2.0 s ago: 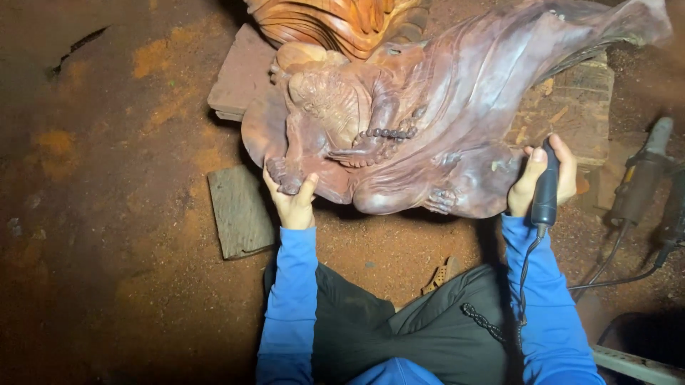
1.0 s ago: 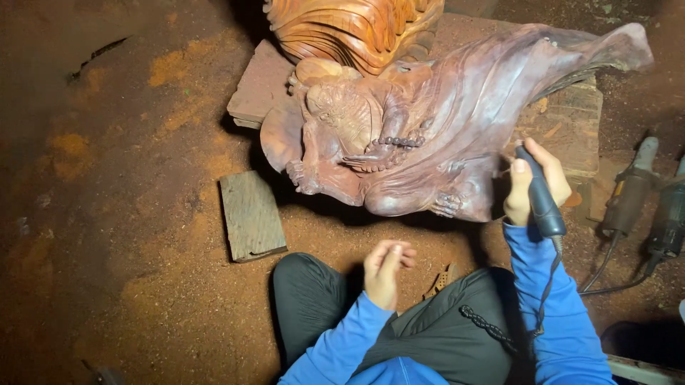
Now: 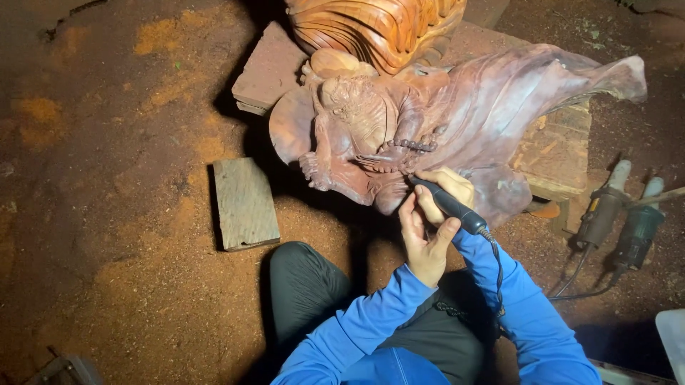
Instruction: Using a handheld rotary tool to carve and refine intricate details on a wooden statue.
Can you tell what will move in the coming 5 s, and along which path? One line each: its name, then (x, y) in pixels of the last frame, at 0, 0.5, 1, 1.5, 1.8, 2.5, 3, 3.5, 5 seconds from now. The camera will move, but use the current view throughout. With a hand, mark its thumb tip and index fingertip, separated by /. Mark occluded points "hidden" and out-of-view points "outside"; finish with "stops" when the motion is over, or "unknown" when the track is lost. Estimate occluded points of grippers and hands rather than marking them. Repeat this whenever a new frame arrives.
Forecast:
black handheld rotary tool: (452, 205) (449, 205) (486, 195) (441, 204) (442, 204) (445, 200) (448, 199) stops
left hand: (460, 222)/(419, 194) (458, 222)/(421, 194) (499, 230)/(456, 182) (453, 224)/(413, 180) (461, 242)/(440, 190) (452, 225)/(446, 188) (455, 224)/(448, 186) (459, 225)/(450, 186) (464, 230)/(437, 180)
right hand: (418, 186)/(415, 174) (418, 185)/(417, 173) (454, 174)/(448, 157) (422, 185)/(427, 166) (423, 179)/(426, 164) (425, 174)/(428, 160) (426, 174)/(429, 161) (429, 174)/(431, 161) (421, 180)/(424, 167)

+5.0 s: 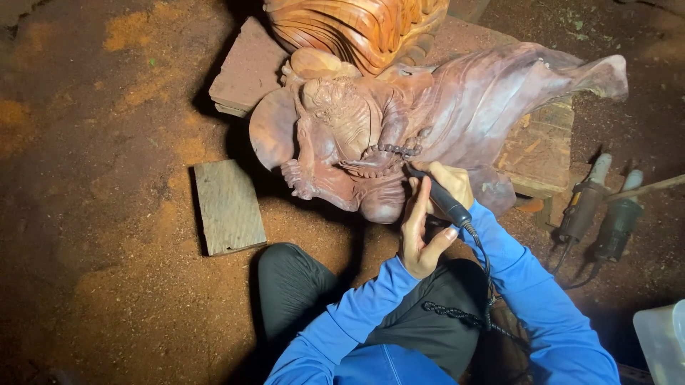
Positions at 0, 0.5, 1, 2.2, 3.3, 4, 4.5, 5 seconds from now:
black handheld rotary tool: (442, 198) (440, 196) (444, 196) (445, 197) (454, 194) (465, 197) (448, 200) (450, 198)
left hand: (456, 233)/(428, 182) (454, 230)/(426, 177) (457, 236)/(432, 180) (458, 238)/(433, 180) (469, 237)/(441, 179) (472, 234)/(454, 185) (459, 219)/(442, 185) (463, 217)/(446, 184)
right hand: (412, 182)/(414, 168) (407, 181)/(413, 164) (413, 178)/(414, 164) (414, 180)/(416, 167) (422, 175)/(421, 163) (434, 182)/(432, 164) (419, 187)/(421, 169) (421, 183)/(420, 166)

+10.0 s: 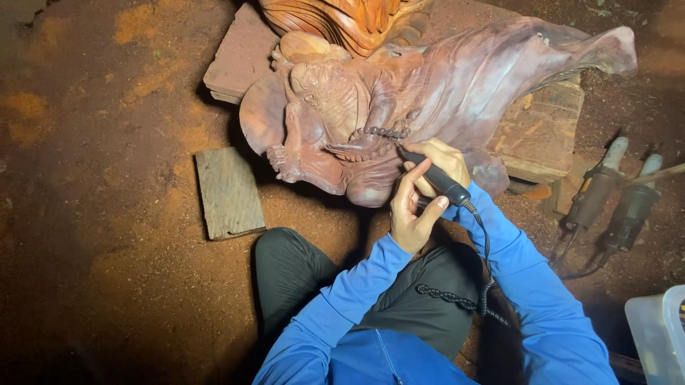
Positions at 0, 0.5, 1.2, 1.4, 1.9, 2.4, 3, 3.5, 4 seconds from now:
black handheld rotary tool: (438, 179) (444, 176) (448, 150) (449, 151) (449, 151) (447, 147) (445, 151) stops
left hand: (450, 201)/(431, 164) (459, 204)/(438, 164) (478, 194)/(456, 150) (478, 195)/(456, 150) (476, 196)/(454, 151) (477, 195)/(453, 147) (476, 199)/(453, 151) (475, 197)/(450, 151) (472, 198)/(447, 152)
right hand: (406, 164)/(407, 149) (414, 161)/(410, 147) (414, 148)/(405, 139) (413, 148)/(406, 139) (412, 148)/(405, 139) (410, 146)/(404, 138) (409, 149)/(402, 140) stops

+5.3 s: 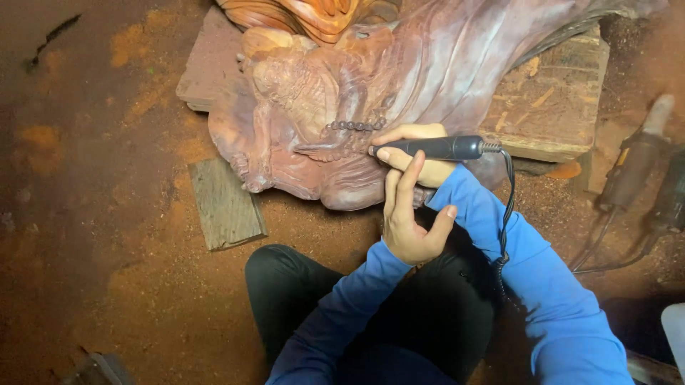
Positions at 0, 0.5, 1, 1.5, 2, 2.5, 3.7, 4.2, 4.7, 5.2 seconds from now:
black handheld rotary tool: (430, 149) (431, 150) (430, 152) (431, 153) (429, 153) (424, 159) (426, 158) (420, 164) (413, 167) (412, 170)
left hand: (455, 204)/(420, 154) (451, 201)/(412, 151) (451, 204)/(410, 154) (452, 206)/(410, 155) (450, 210)/(408, 156) (447, 212)/(405, 160) (447, 214)/(405, 159) (441, 219)/(401, 163) (435, 219)/(396, 166) (431, 220)/(394, 166)
right hand: (381, 151)/(374, 141) (382, 147)/(379, 139) (378, 151)/(376, 140) (381, 148)/(378, 139) (378, 149)/(375, 141) (371, 154)/(370, 145) (375, 150)/(372, 141) (373, 157)/(368, 146) (364, 161)/(361, 151) (364, 163)/(361, 154)

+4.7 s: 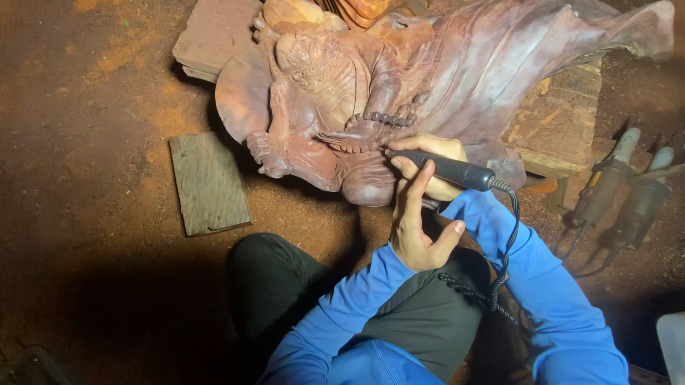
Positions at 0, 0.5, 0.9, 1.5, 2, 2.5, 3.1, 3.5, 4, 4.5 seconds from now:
black handheld rotary tool: (444, 168) (444, 170) (444, 174) (541, 204) (427, 202) (419, 191) stops
left hand: (464, 221)/(432, 166) (463, 223)/(434, 165) (462, 227)/(434, 169) outside (446, 283)/(438, 218) (416, 216)/(443, 205) stops
right hand: (392, 158)/(389, 146) (392, 160)/(389, 149) (396, 162)/(393, 149) (511, 174)/(509, 149) (406, 166)/(408, 149) (405, 176)/(399, 157) stops

